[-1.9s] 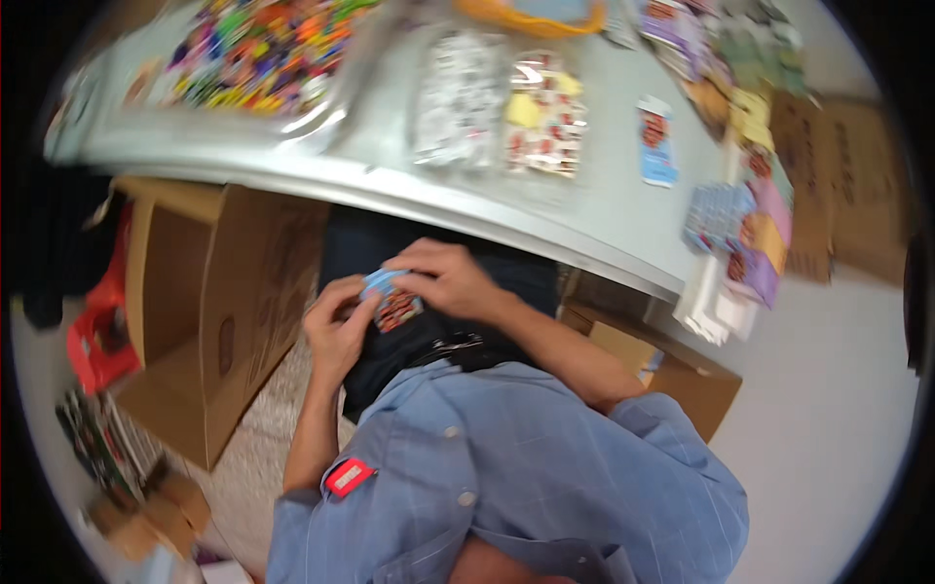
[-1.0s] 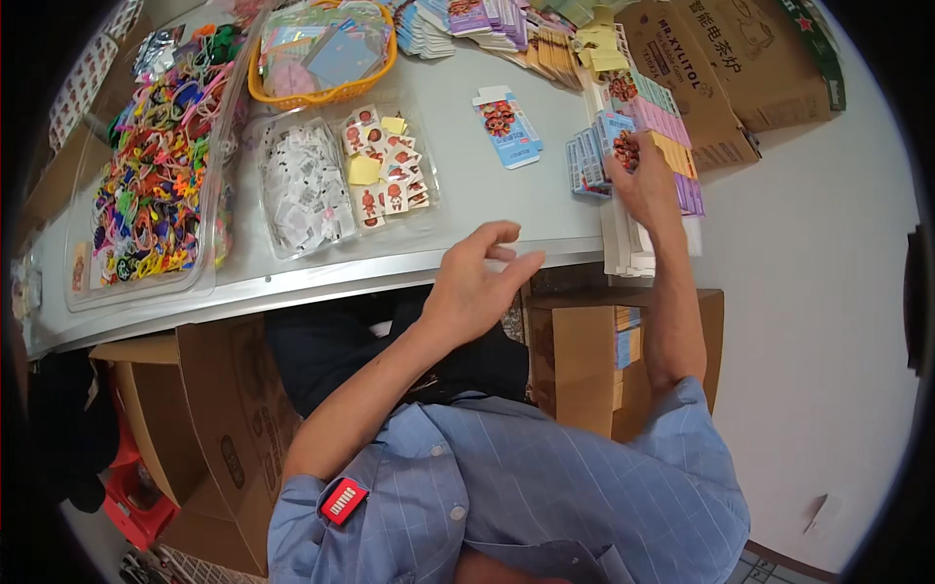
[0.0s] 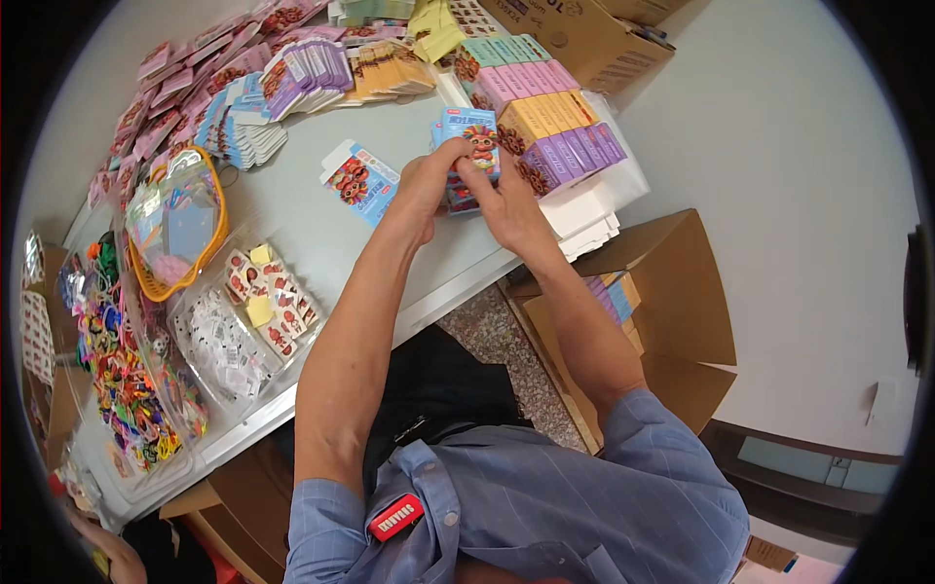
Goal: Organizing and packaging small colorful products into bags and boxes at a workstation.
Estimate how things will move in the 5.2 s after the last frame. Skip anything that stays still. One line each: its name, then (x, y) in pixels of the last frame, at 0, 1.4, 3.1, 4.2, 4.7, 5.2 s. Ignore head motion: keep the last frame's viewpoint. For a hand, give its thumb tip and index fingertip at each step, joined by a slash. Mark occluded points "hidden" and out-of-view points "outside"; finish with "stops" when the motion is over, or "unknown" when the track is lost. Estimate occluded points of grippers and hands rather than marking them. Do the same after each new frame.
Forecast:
small blue product box: (472, 140) (434, 189) hidden hidden hidden hidden
stack of blue product boxes: (463, 178) (442, 243) (502, 269) (612, 210) stops
left hand: (465, 142)/(471, 163) (438, 296)/(400, 199) (453, 318)/(433, 260) (587, 256)/(594, 193) (591, 271)/(617, 208) (600, 246)/(612, 196)
right hand: (468, 163)/(479, 147) (448, 286)/(464, 184) (540, 259)/(549, 223) (642, 211)/(635, 200) (644, 206)/(646, 190) (639, 207)/(645, 188)

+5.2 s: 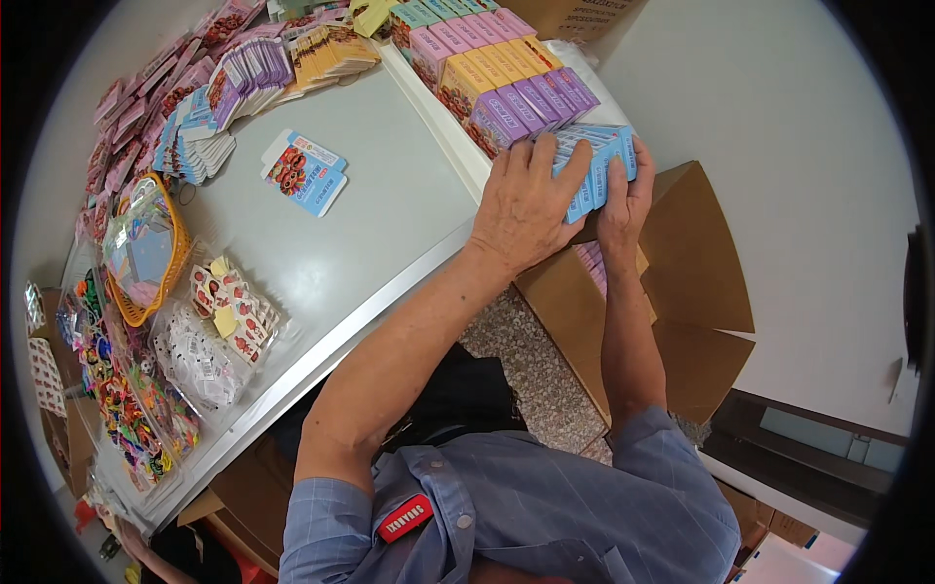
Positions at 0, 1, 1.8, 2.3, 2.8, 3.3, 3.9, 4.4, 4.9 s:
stack of blue product boxes: (592, 165) (573, 147) (581, 145) (579, 146) (568, 151) (557, 158) (557, 158) (557, 162) (527, 209)
tray of multicolored product boxes: (497, 76) (497, 76) (497, 76) (497, 76) (497, 76) (497, 76) (497, 76) (491, 77) (457, 85)
left hand: (577, 210)/(581, 149) (577, 184)/(576, 144) (571, 188)/(575, 147) (568, 190)/(570, 148) (568, 190)/(570, 143) (504, 89)/(450, 36) (455, 81)/(405, 66) (502, 105)/(437, 105) (454, 129)/(393, 112)
right hand: (620, 160)/(626, 137) (599, 127)/(595, 107) (608, 98)/(592, 97) (592, 100)/(568, 107) (576, 87)/(559, 104) (532, 13)/(526, 30) (543, 18)/(517, 47) (541, 47)/(519, 66) (511, 56)/(488, 73)

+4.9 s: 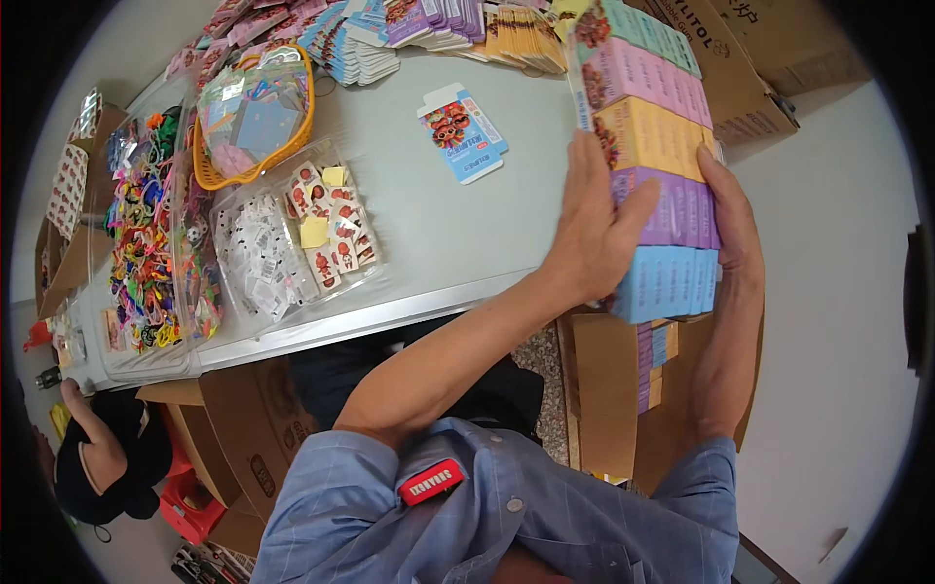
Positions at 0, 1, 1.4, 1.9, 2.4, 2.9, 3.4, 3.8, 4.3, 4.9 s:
stack of blue product boxes: (666, 282) (516, 272) (504, 276) stops
tray of multicolored product boxes: (654, 149) (484, 152) (476, 152) stops
clear plastic bag: hidden (704, 185) (697, 185) (704, 182) (731, 117) (719, 157) (664, 220) (508, 224) (616, 330) (608, 395)
clear plastic bag: hidden (704, 185) (698, 185) (704, 182) (732, 117) (720, 158) (664, 222) (507, 226) (618, 338) (622, 403)
left hand: (647, 189)/(587, 134) (445, 187)/(427, 150) (440, 188)/(422, 152) (444, 186)/(426, 150) (450, 187)/(426, 152) (611, 156)/(598, 154) (580, 183)/(580, 179) (684, 158)/(676, 154) (682, 445)/(719, 409) (646, 408)/(640, 402)
right hand: (699, 148)/(668, 145) (709, 183)/(730, 174) (707, 196)/(711, 196) (748, 170)/(746, 172) (807, 86)/(804, 84) (865, 147)/(843, 117) (749, 301)/(744, 293) (744, 285)/(730, 246) (739, 396)/(728, 352) (711, 428)/(683, 396)

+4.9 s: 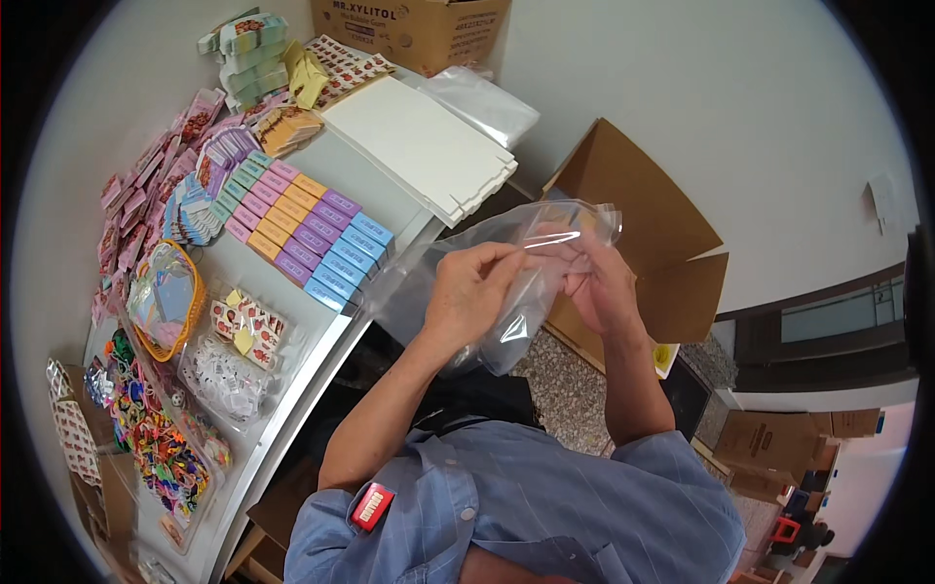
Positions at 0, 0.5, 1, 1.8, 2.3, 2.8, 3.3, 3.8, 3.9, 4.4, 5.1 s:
clear plastic bag: (489, 280) (500, 305) (502, 305) (507, 316) (507, 312) (507, 311) (481, 287) (542, 293) (551, 279) (539, 288) (528, 306)
clear plastic bag: (500, 274) (512, 298) (548, 288) (403, 20) (362, 17) (339, 49) (344, 79) stops
left hand: (521, 261)/(520, 264) (483, 268)/(491, 277) (430, 264)/(442, 267) (468, 332)/(471, 341) (460, 321)/(465, 329) (457, 325)/(465, 336) (491, 263)/(487, 253) (532, 283)/(532, 263) (510, 269)/(505, 258) (496, 304)/(485, 292) (489, 310)/(473, 271)
right hand: (588, 224)/(543, 227) (554, 261)/(537, 261) (595, 241)/(588, 243) outside outside (361, 30)/(369, 18) (471, 311)/(486, 190) (541, 257)/(540, 219) (573, 239)/(559, 220) (540, 281)/(528, 266) (518, 308)/(509, 316)

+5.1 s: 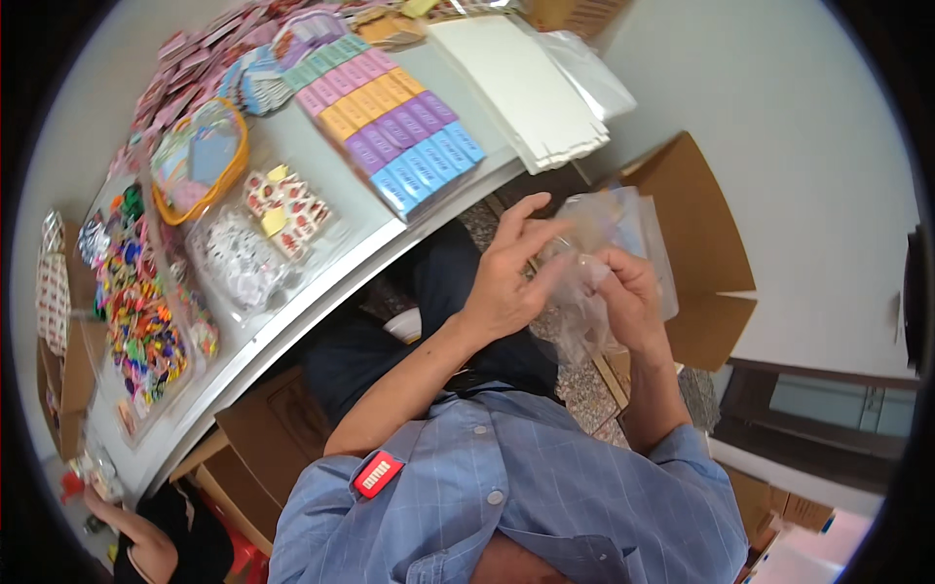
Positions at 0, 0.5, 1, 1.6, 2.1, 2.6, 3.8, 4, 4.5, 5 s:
clear plastic bag: (599, 270) (583, 298) (585, 297) (603, 292) (584, 244) (530, 256) (477, 140) (412, 120) (389, 113) (364, 126)
left hand: (563, 260)/(561, 216) (592, 210)/(594, 196) (558, 256)/(559, 235) (549, 282)/(544, 260) (539, 230)/(548, 219) (575, 249)/(566, 235) outside outside outside (387, 24)/(319, 22)
right hand: (593, 267)/(580, 273) (625, 234)/(619, 219) (615, 259)/(621, 236) (546, 291)/(552, 264) (498, 322)/(493, 291) (482, 363)/(469, 340) (498, 318)/(504, 296) (489, 249)/(547, 177) (441, 85)/(443, 55) (431, 76)/(427, 65)

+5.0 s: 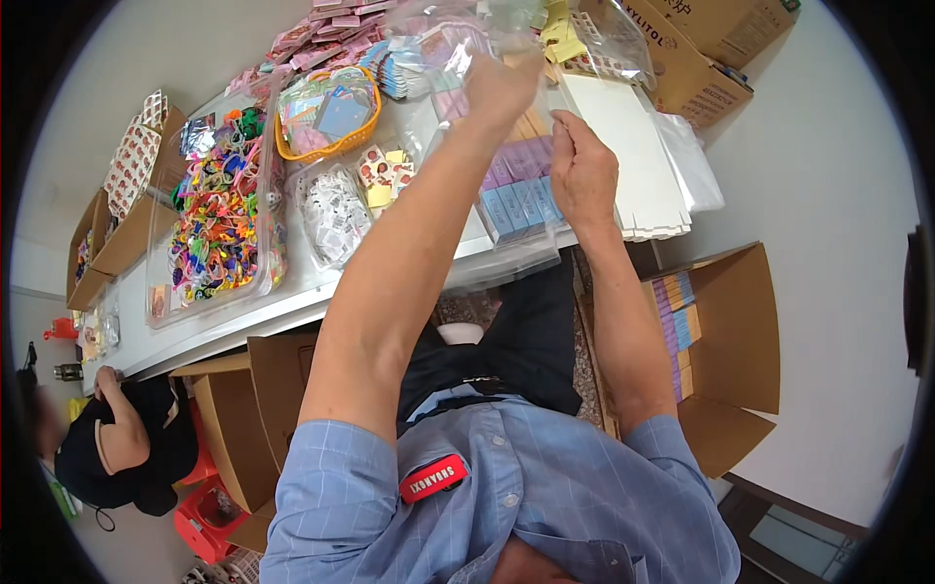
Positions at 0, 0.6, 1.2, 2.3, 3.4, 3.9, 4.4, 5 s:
stack of blue product boxes: (522, 207) (522, 207) (522, 207) (549, 326) (594, 379) (627, 421) (581, 412) (561, 385)
tray of multicolored product boxes: (507, 128) (507, 128) (507, 128) (545, 218) (590, 277) (654, 324) (592, 313) (552, 280)
clear plastic bag: (494, 146) (505, 139) (498, 140) (540, 197) (519, 144) (542, 164) (521, 147) (528, 137)
left hand: (540, 65)/(481, 38) (490, 183)/(443, 129) (407, 108)/(415, 114) (485, 203)/(493, 217) (445, 78)/(439, 82) (484, 168)/(481, 165) (515, 172)/(517, 168) (510, 137)/(504, 134)
right hand: (564, 125)/(563, 114) (562, 126)/(559, 115) (601, 118)/(582, 103) (593, 209)/(567, 209) (630, 281)/(604, 260) (700, 332)/(674, 295) (638, 315)/(613, 273) (596, 280)/(573, 248)

